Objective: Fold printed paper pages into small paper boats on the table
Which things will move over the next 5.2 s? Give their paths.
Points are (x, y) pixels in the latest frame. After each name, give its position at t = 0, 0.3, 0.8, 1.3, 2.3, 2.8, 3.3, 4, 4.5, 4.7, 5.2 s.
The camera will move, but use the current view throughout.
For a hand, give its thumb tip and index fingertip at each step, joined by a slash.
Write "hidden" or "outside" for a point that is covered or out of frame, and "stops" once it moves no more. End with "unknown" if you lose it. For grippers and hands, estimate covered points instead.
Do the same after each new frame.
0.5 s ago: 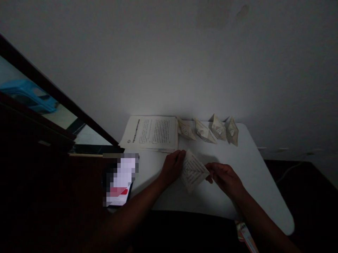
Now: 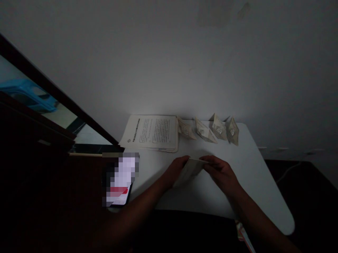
folded printed paper sheet: (190, 170) (197, 172) (194, 172) (193, 169) (194, 164) (194, 164) (194, 164) (197, 165) stops
left hand: (198, 171)/(194, 169) (182, 174)/(187, 162) (184, 179)/(185, 175) (182, 176)/(184, 172) (186, 162)/(181, 165) (187, 160)/(180, 164) (188, 160)/(181, 164) (194, 165)/(195, 157) stops
right hand: (204, 167)/(202, 164) (202, 160)/(199, 155) (209, 182)/(202, 173) (207, 180)/(201, 176) (202, 165)/(205, 170) (202, 165)/(205, 169) (202, 165)/(205, 169) (202, 165)/(205, 169) (198, 162)/(205, 169) (196, 160)/(204, 167) (197, 167)/(203, 163)

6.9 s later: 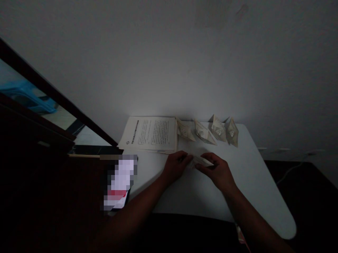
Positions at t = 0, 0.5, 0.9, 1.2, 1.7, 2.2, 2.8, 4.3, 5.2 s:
folded printed paper sheet: (196, 162) (194, 156) (191, 162) (190, 161) (183, 153) (192, 167) (194, 175) (195, 177) (189, 171)
left hand: (192, 157)/(189, 162) (190, 160)/(188, 166) (189, 156)/(185, 165) (186, 154)/(182, 163) (177, 148)/(174, 158) (192, 160)/(191, 169) (195, 165)/(198, 173) (195, 166)/(197, 175) (188, 157)/(193, 171)
right hand: (196, 166)/(200, 160) (197, 157)/(195, 159) (194, 161)/(195, 168) (193, 162)/(196, 170) (192, 165)/(195, 171) (195, 163)/(197, 169) (197, 163)/(197, 171) (203, 156)/(201, 168) (196, 166)/(193, 167)

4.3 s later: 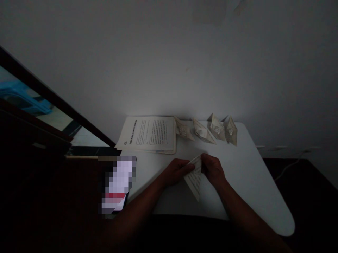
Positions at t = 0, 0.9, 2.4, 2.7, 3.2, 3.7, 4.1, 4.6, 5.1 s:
folded printed paper sheet: (194, 177) (189, 171) (189, 171) (189, 172) (188, 172) (188, 173) (189, 173) (182, 161) (186, 163)
left hand: (194, 166)/(196, 175) (187, 157)/(193, 171) (185, 155)/(185, 163) (183, 154)/(189, 157) (179, 154)/(190, 163) (182, 156)/(191, 162) (182, 156)/(189, 166) (172, 147)/(172, 164) (186, 155)/(182, 163)
right hand: (202, 156)/(201, 168) (195, 166)/(193, 167) (194, 169)/(187, 168) (193, 173)/(192, 182) (192, 182)/(188, 185) (193, 182)/(193, 187) (192, 182)/(188, 187) (188, 178)/(191, 151) (195, 161)/(191, 157)

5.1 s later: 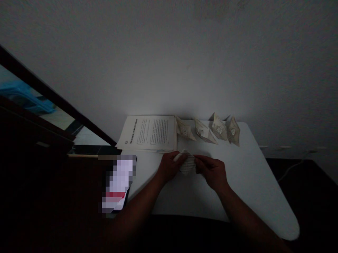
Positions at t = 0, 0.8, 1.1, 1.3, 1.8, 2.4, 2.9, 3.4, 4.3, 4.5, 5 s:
left hand: (186, 155)/(183, 163) (192, 182)/(187, 146) (192, 182)/(189, 148) (192, 177)/(189, 150) (187, 159)/(187, 154) (188, 159)/(190, 156) (190, 161)/(191, 160) (189, 161)/(189, 164) (189, 159)/(182, 173) (191, 159)/(183, 172) (191, 161)/(185, 174)
right hand: (195, 161)/(191, 157) (197, 160)/(192, 159) (196, 161)/(191, 160) (196, 160)/(191, 159) (199, 158)/(194, 158) (200, 158)/(195, 159) (193, 162)/(191, 160) (193, 162)/(190, 165) (195, 158)/(194, 170) (193, 160)/(195, 175) (196, 158)/(197, 175)

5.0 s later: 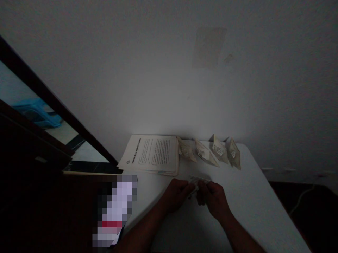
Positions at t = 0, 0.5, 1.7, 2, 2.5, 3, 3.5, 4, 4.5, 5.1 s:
folded printed paper sheet: (194, 186) (198, 182) (192, 181) (192, 178) (193, 177) (193, 180) (193, 185) (191, 182) (193, 187) (192, 198)
left hand: (195, 186)/(188, 200) (194, 185)/(185, 197) (185, 174)/(182, 185) (186, 174)/(182, 182) (185, 176)/(182, 178) (187, 180)/(185, 174) (191, 181)/(193, 188) (194, 185)/(191, 174) (191, 181)/(190, 186) (192, 183)/(190, 189)
right hand: (199, 182)/(200, 202) (209, 178)/(200, 183) (199, 183)/(199, 191) (201, 180)/(198, 182) (202, 181)/(202, 181) (201, 182)/(207, 180) (197, 183)/(194, 186) (197, 185)/(194, 177) (196, 187)/(198, 172) (194, 188)/(197, 193)

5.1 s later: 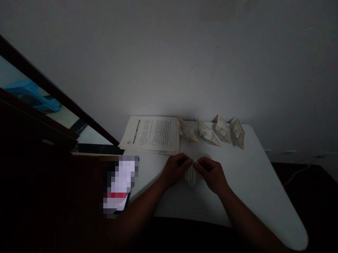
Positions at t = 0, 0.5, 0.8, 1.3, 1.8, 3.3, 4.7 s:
folded printed paper sheet: (192, 174) (191, 177) (191, 179) (191, 184) (190, 184) (189, 187) (189, 191)
left hand: (192, 161)/(190, 166) (195, 165)/(192, 165) (193, 163)/(191, 165) (193, 169)/(192, 167) (191, 172)/(190, 168) (195, 176)/(193, 172) (194, 176)/(191, 173)
right hand: (194, 165)/(196, 170) (191, 170)/(195, 169) (193, 168)/(196, 168) (193, 169)/(196, 169) (191, 172)/(196, 169) (192, 174)/(198, 175) (193, 176)/(196, 175)

